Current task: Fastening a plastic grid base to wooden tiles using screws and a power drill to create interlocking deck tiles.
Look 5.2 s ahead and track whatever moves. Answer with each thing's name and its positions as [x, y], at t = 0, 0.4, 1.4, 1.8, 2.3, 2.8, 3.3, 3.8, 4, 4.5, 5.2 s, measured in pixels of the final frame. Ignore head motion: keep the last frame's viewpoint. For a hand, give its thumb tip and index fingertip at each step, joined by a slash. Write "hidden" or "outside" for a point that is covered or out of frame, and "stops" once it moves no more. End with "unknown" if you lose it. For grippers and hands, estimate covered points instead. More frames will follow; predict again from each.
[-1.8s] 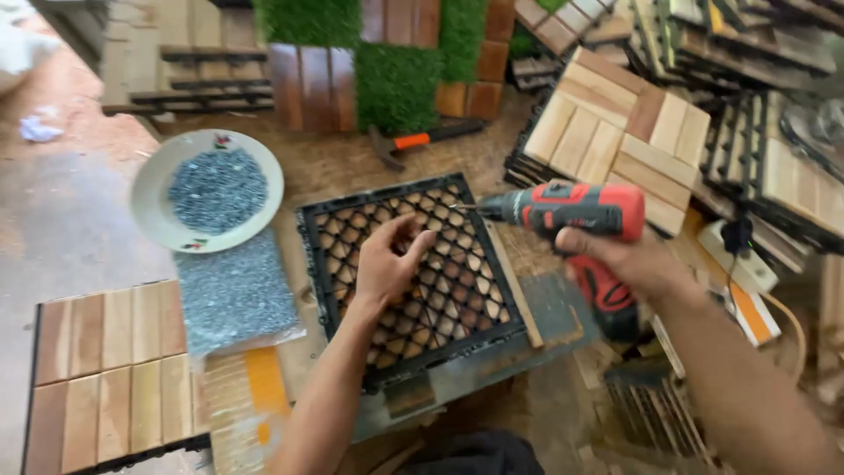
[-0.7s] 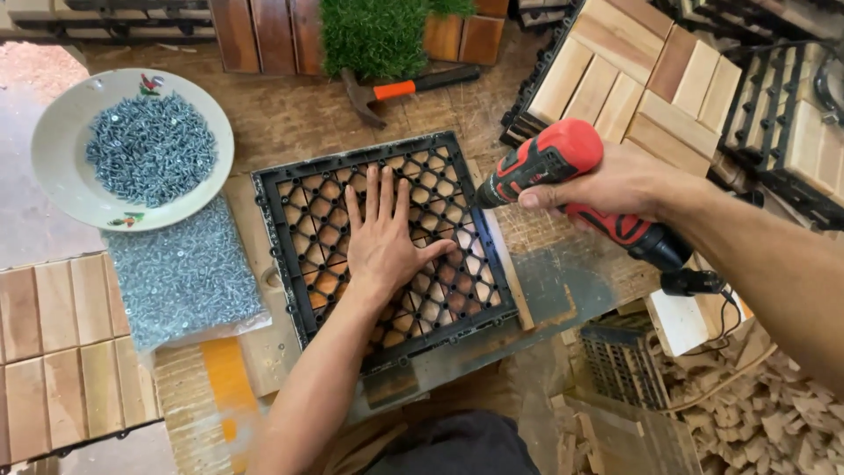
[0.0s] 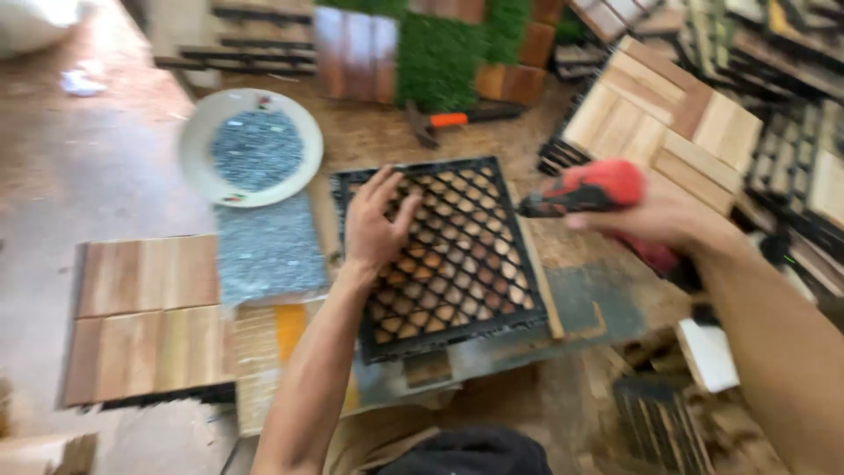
red and black cordless drill: [603, 201] [634, 273] [639, 359] [643, 370] [699, 285] [645, 226] [610, 207] [597, 208] [580, 204] [587, 215] [417, 246]
small metal screw: hidden hidden [497, 256] [502, 263] [572, 258] [539, 244] hidden hidden hidden hidden hidden
left hand: [416, 198]/[399, 173] [265, 175]/[257, 173] [491, 247]/[494, 246] [493, 259]/[501, 259] [518, 275]/[500, 253] [520, 293]/[464, 231] [521, 291]/[466, 231] [520, 292]/[465, 232] [517, 293]/[462, 233] [353, 192]/[344, 183] [261, 163]/[262, 164]
right hand: [566, 218]/[573, 206] [602, 284]/[603, 270] [603, 374]/[592, 369] [601, 382]/[598, 367] [652, 295]/[661, 296] [597, 239]/[597, 231] [565, 232]/[582, 228] [557, 240]/[561, 228] [554, 241]/[550, 226] [566, 234]/[565, 223] [401, 261]/[395, 237]

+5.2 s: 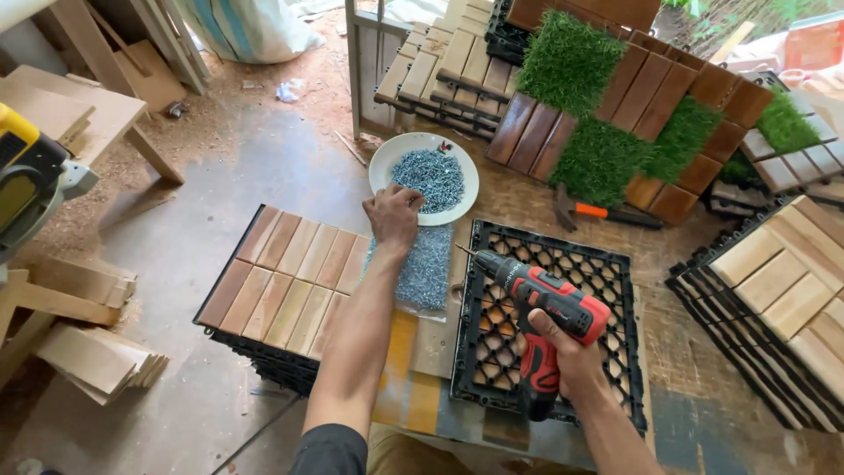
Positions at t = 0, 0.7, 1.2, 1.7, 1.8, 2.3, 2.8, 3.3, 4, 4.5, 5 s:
red and black cordless drill: [550, 310] [670, 389] outside outside [819, 461] [773, 419] [744, 415] [747, 420] [562, 318] [546, 315] [553, 325]
small metal screw: hidden [549, 277] [613, 339] [686, 401] [679, 400] hidden hidden hidden hidden hidden hidden
left hand: [424, 196]/[423, 197] [541, 272]/[541, 265] [611, 329]/[609, 321] [626, 431]/[604, 338] [628, 431]/[603, 338] [630, 436]/[604, 341] [629, 434]/[604, 343] [525, 272]/[518, 271] [418, 195]/[416, 194] [425, 189]/[417, 189] [438, 230]/[443, 223]
right hand: [533, 317]/[528, 295] [634, 397]/[624, 415] outside/[743, 438] outside [766, 465]/outside [726, 432]/[720, 404] [720, 454]/[687, 383] [711, 434]/[703, 382] [539, 324]/[543, 313] [528, 323]/[527, 309] [532, 343]/[534, 304]

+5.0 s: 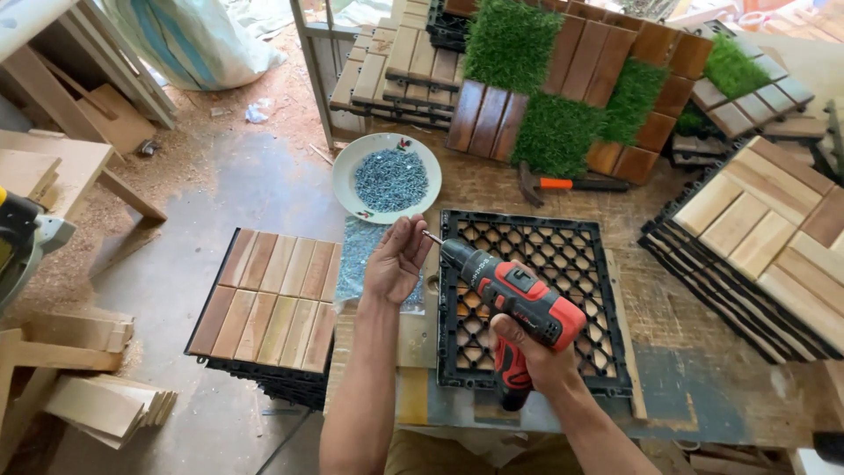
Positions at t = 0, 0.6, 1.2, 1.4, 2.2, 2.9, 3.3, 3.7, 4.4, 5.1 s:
red and black cordless drill: [518, 301] [646, 381] [784, 442] [745, 425] [692, 366] [666, 387] [680, 393] [690, 393] [727, 412] [705, 437]
small metal screw: [425, 232] [510, 272] [633, 360] [609, 366] hidden hidden hidden hidden hidden hidden
left hand: [405, 226]/[409, 218] [503, 262]/[514, 265] [596, 352]/[579, 315] [592, 403]/[561, 313] [594, 404]/[558, 315] [577, 390]/[555, 315] [412, 206]/[407, 197] [390, 197]/[389, 193] [503, 283]/[514, 280] [551, 316]/[559, 317]
right hand: [498, 321]/[500, 284] [598, 412]/[640, 348] [742, 454]/[724, 409] [701, 440]/[683, 379] [651, 395]/[626, 360] [644, 434]/[615, 372] [647, 429]/[627, 382] [660, 425]/[640, 387] [683, 419]/[689, 347] [640, 462]/[664, 393]

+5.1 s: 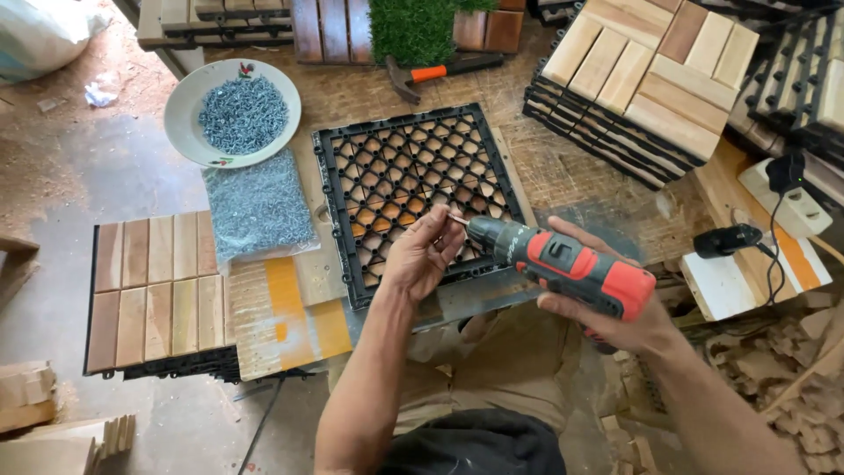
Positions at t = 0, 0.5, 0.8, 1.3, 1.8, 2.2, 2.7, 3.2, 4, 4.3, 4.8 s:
red and black cordless drill: [574, 268] [576, 240] [535, 230] [507, 225] [499, 233] [498, 181] [409, 173] [423, 179] [554, 242] [564, 241] [538, 236]
small metal screw: [450, 215] [460, 250] [446, 251] hidden hidden hidden hidden hidden hidden hidden hidden
left hand: [439, 209]/[448, 208] [454, 273]/[399, 208] [456, 275]/[402, 208] [454, 275]/[403, 212] [445, 271]/[405, 216] [280, 178]/[270, 167] [251, 146]/[251, 147] [284, 152]/[284, 145] [412, 214]/[422, 204] [396, 212]/[388, 194] [403, 231]/[406, 222]
right hand: [527, 311]/[533, 241] [542, 271]/[539, 260] [502, 265]/[490, 232] [487, 271]/[475, 224] [496, 284]/[462, 225] [483, 224]/[455, 168] [387, 197]/[398, 207] [397, 206]/[409, 204] [531, 274]/[530, 205] [537, 265]/[529, 210] [514, 262]/[503, 210]

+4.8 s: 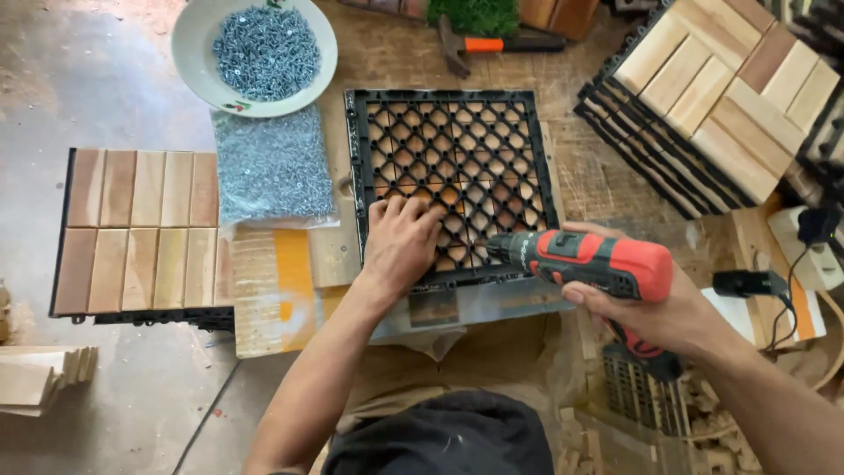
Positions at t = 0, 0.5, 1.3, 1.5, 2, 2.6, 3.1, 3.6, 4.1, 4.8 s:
red and black cordless drill: [600, 270] [574, 254] [610, 286] [607, 283] [598, 288] [601, 269] [544, 251] [535, 252] [526, 250] [506, 165]
small metal screw: hidden hidden [461, 214] [458, 208] [456, 211] [474, 259] hidden hidden hidden hidden
left hand: [436, 223]/[439, 213] [436, 206]/[434, 212] [446, 209]/[452, 205] [444, 201]/[452, 207] [447, 212]/[457, 207] [458, 295]/[429, 196] [460, 298]/[429, 198] [459, 300]/[429, 200] [372, 176]/[360, 148] [274, 65]/[274, 68]
right hand: [569, 294]/[562, 231] [547, 274]/[539, 225] [589, 310]/[598, 244] [579, 306]/[591, 238] [571, 322]/[586, 240] [570, 303]/[554, 239] [508, 299]/[499, 243] [512, 300]/[502, 233] [520, 302]/[487, 237] [477, 197]/[487, 196]

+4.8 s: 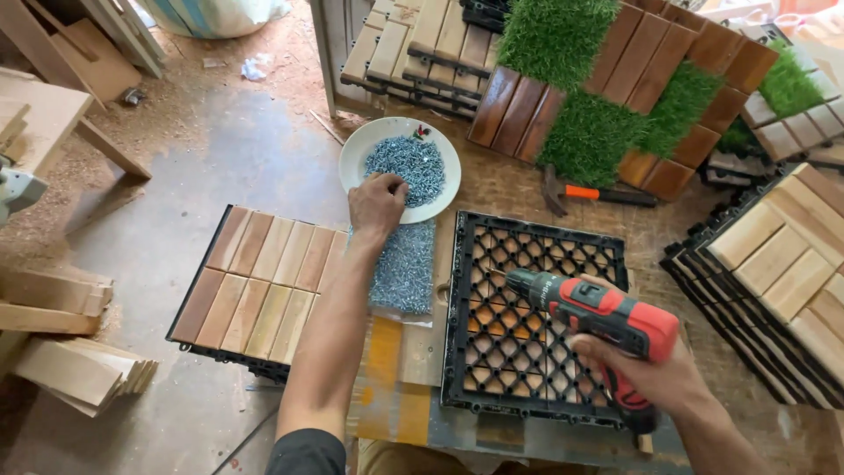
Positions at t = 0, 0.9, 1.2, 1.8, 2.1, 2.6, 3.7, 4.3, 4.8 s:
red and black cordless drill: [607, 321] [576, 328] [581, 360] [655, 415] [653, 430] [586, 408] [560, 417] [619, 363] [615, 371]
small metal screw: hidden hidden [451, 256] [502, 325] [510, 383] [479, 394] hidden hidden hidden
left hand: [407, 183]/[405, 184] [415, 210]/[422, 210] [444, 255]/[454, 261] [497, 320]/[498, 321] [487, 369]/[477, 316] [481, 414]/[473, 324] [474, 412]/[469, 328] [415, 194]/[407, 184] [415, 181]/[409, 183]
right hand: [576, 343]/[583, 342] [562, 349]/[579, 273] [554, 371]/[568, 299] [620, 460]/[629, 382] [628, 456]/[611, 377] [558, 444]/[546, 375] [546, 467]/[510, 381] [597, 382]/[590, 366] [590, 390]/[582, 365]

